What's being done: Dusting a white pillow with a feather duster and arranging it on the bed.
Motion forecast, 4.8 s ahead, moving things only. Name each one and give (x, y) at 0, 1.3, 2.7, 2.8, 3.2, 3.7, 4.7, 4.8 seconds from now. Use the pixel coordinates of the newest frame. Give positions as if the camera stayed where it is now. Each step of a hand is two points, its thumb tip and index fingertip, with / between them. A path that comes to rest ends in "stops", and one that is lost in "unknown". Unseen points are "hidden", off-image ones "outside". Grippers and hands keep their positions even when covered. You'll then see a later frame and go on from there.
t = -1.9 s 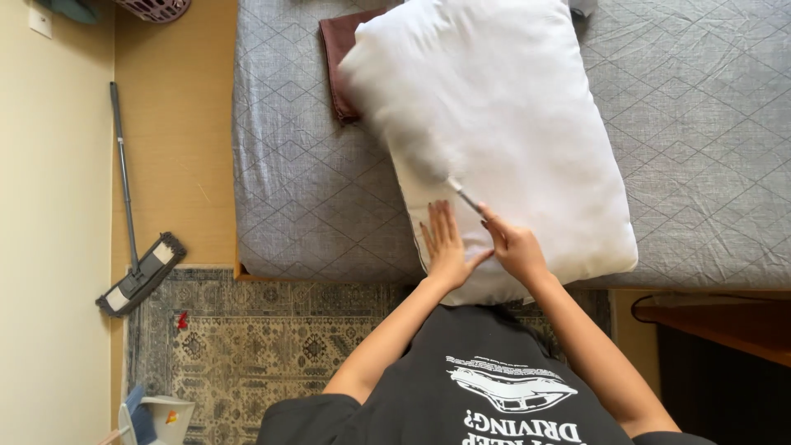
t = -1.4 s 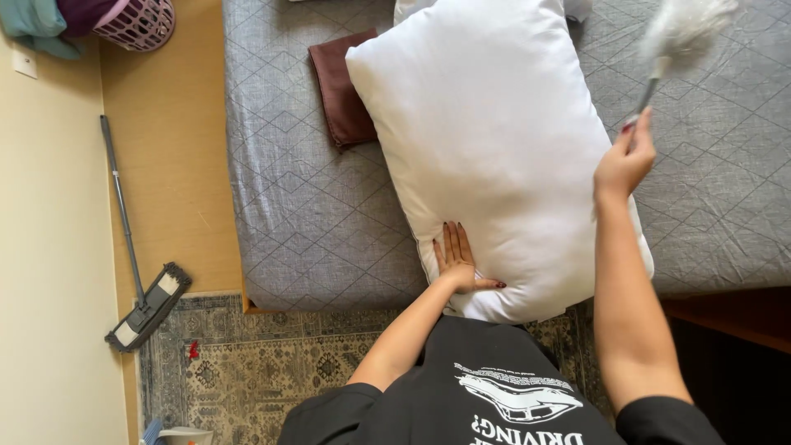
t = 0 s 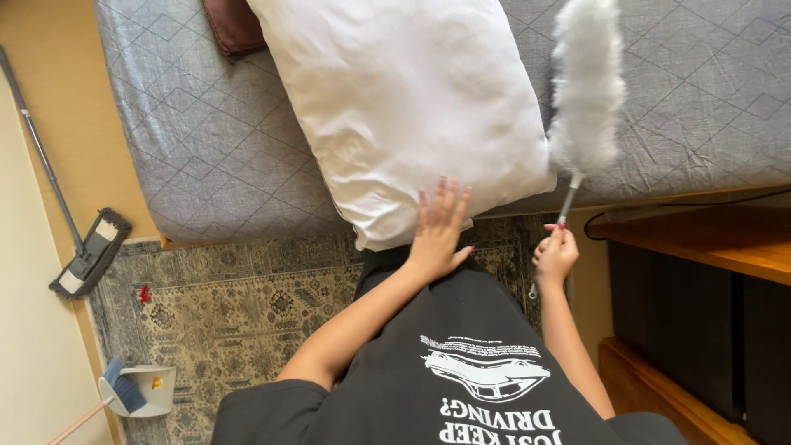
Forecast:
white pillow: (402, 80) outside (399, 110) (402, 108) (412, 106) (420, 109) stops
fluffy grey-white feather duster: (585, 124) (684, 67) (574, 137) (444, 133) (493, 120) (419, 94) (449, 79) (582, 24)
left hand: (471, 241)/(453, 183) outside (290, 232)/(302, 243) (293, 229)/(306, 243) (310, 237)/(323, 255) (292, 186)/(263, 181) (326, 149)/(280, 148) (326, 150)/(281, 149)
right hand: (560, 226)/(547, 230) (594, 180)/(572, 182) (527, 237)/(520, 242) (477, 238)/(475, 238) (530, 220)/(522, 221) (488, 205)/(480, 199) (528, 154)/(521, 145) (578, 126)/(575, 121)

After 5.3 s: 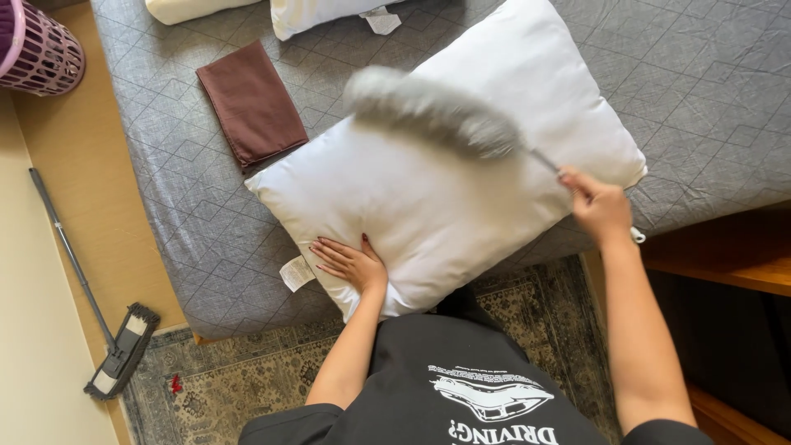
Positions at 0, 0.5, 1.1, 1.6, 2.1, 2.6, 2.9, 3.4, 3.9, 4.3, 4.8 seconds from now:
white pillow: (451, 167) (451, 167) (451, 167) (451, 167) (451, 167) (451, 167) (451, 167) (459, 175) (487, 176) (471, 220) (471, 220)
fluffy grey-white feather duster: (467, 126) (466, 147) (660, 187) (669, 210) (518, 213) (477, 257) (606, 209) (561, 176) (442, 269) (439, 330) (423, 281)
left hand: (363, 233)/(319, 240) (360, 227)/(318, 234) (357, 234)/(315, 240) (363, 236)/(321, 241) (366, 238)/(323, 242) (364, 235)/(323, 238) (366, 236)/(325, 235) (365, 302)/(357, 295) (385, 315)/(391, 314) (388, 328)/(388, 321) (352, 358)/(366, 345)
right hand: (577, 182)/(570, 172) (548, 236)/(547, 244) (623, 283)/(609, 297) (616, 280)/(597, 297) (569, 300)/(562, 311) (568, 330)/(563, 332) (594, 310)/(584, 320) (589, 284)/(582, 294) (544, 321)/(547, 322) (535, 363)/(546, 363) (501, 351)/(505, 351)

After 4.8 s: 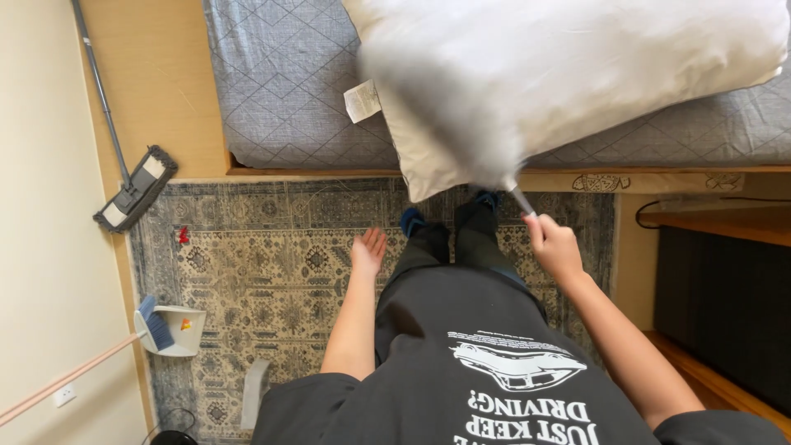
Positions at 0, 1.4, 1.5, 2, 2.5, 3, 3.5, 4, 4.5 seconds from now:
fluffy grey-white feather duster: (467, 133) (770, 163) (773, 134) (778, 146) (749, 93) (548, 84) (789, 61) (421, 45) (354, 49)
left hand: (358, 234)/(374, 229) (417, 128)/(375, 116) (449, 116)/(406, 89) (479, 122)/(439, 83) (477, 120)/(437, 86) (476, 118)/(437, 83) (480, 121)/(440, 85) (461, 150)/(442, 114) (444, 162)/(436, 118)
right hand: (529, 220)/(531, 226) (682, 200)/(656, 211) (670, 202)/(644, 216) (667, 216)/(642, 228) (686, 190)/(662, 205) (606, 180)/(597, 199) (672, 159)/(654, 161) (513, 132)/(512, 99) (454, 131)/(441, 94)

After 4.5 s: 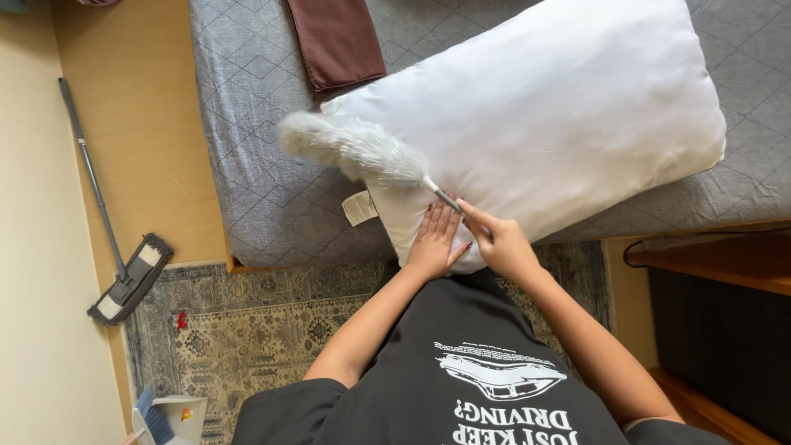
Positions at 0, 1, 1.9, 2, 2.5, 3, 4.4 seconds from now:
fluffy grey-white feather duster: (381, 158) (515, 89) (753, 106) (601, 107) (756, 122) (755, 102) outside
left hand: (469, 242)/(458, 202) (466, 242)/(455, 200) (484, 155)/(484, 130) (507, 141)/(499, 114) (513, 139)/(494, 107) (513, 138)/(494, 107) (518, 132)/(496, 103)
right hand: (484, 226)/(470, 194) (508, 213)/(512, 184) (667, 221)/(692, 204) (624, 221)/(635, 201) (701, 204)/(704, 196) (722, 196)/(719, 192) (789, 71)/(781, 69)

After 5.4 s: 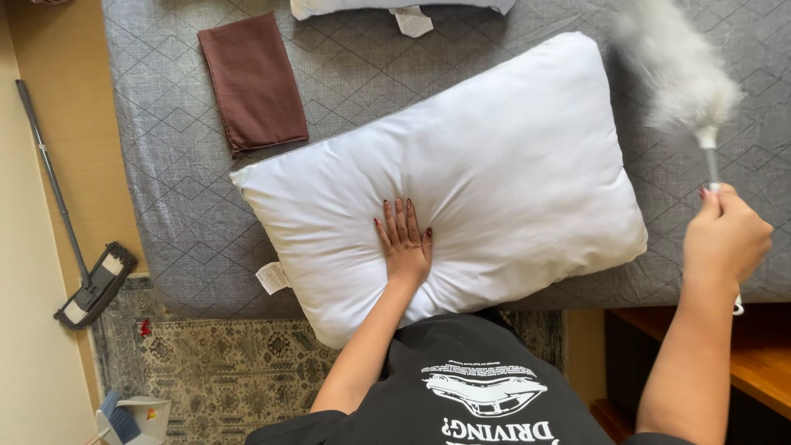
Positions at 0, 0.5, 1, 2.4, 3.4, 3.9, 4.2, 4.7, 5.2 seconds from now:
fluffy grey-white feather duster: (690, 84) (617, 117) (369, 216) (272, 304) (419, 294) (416, 256) (492, 257) (400, 260) (623, 268)
left hand: (429, 231)/(407, 203) (429, 243)/(407, 214) (423, 296)/(410, 265) (268, 312)/(258, 293) (312, 316)/(321, 329) (295, 307)/(277, 289) (339, 309)/(309, 286) (372, 291)/(358, 266) (416, 275)/(405, 244)
right hand: (711, 200)/(707, 195) (664, 230)/(665, 222) (453, 294)/(449, 280) (354, 376)/(345, 355) (462, 390)/(459, 384) (429, 363)/(429, 363) (492, 350)/(487, 350) (467, 347)/(466, 350) (552, 340)/(528, 343)

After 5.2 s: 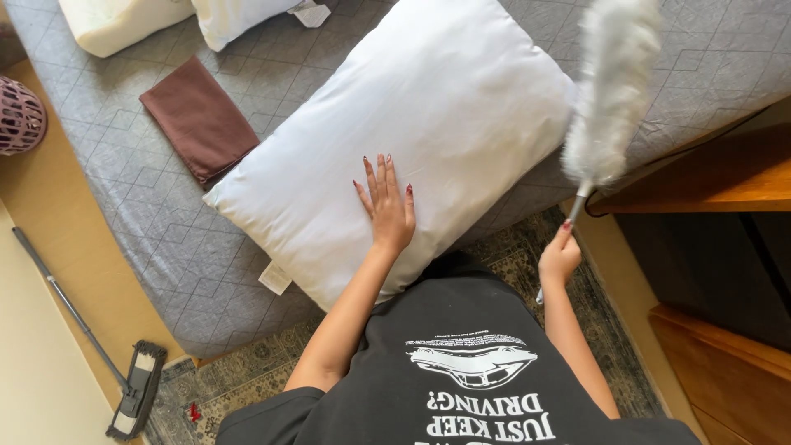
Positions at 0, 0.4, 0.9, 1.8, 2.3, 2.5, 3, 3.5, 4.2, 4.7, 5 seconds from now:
fluffy grey-white feather duster: (606, 124) (649, 133) (593, 74) (456, 37) (439, 32) outside (323, 149) (371, 100) (442, 120) (408, 175) (345, 287)
left hand: (408, 191)/(385, 160) (414, 175)/(395, 143) (415, 171)/(397, 138) (413, 170)/(396, 138) (414, 171)/(399, 138) (415, 173)/(400, 139) (421, 174)/(405, 144) (400, 227)/(374, 200) (348, 280)/(311, 268) (331, 289)/(342, 278) (335, 283)/(354, 277)
right hand: (571, 224)/(552, 242) (596, 211)/(576, 228) (573, 174)/(567, 195) (552, 97)/(554, 105) (551, 93)/(555, 112) (564, 76)/(572, 91) (439, 178)/(451, 185) (428, 193)/(416, 167) (441, 233)/(437, 241) (452, 275)/(456, 282) (425, 315)/(435, 315)

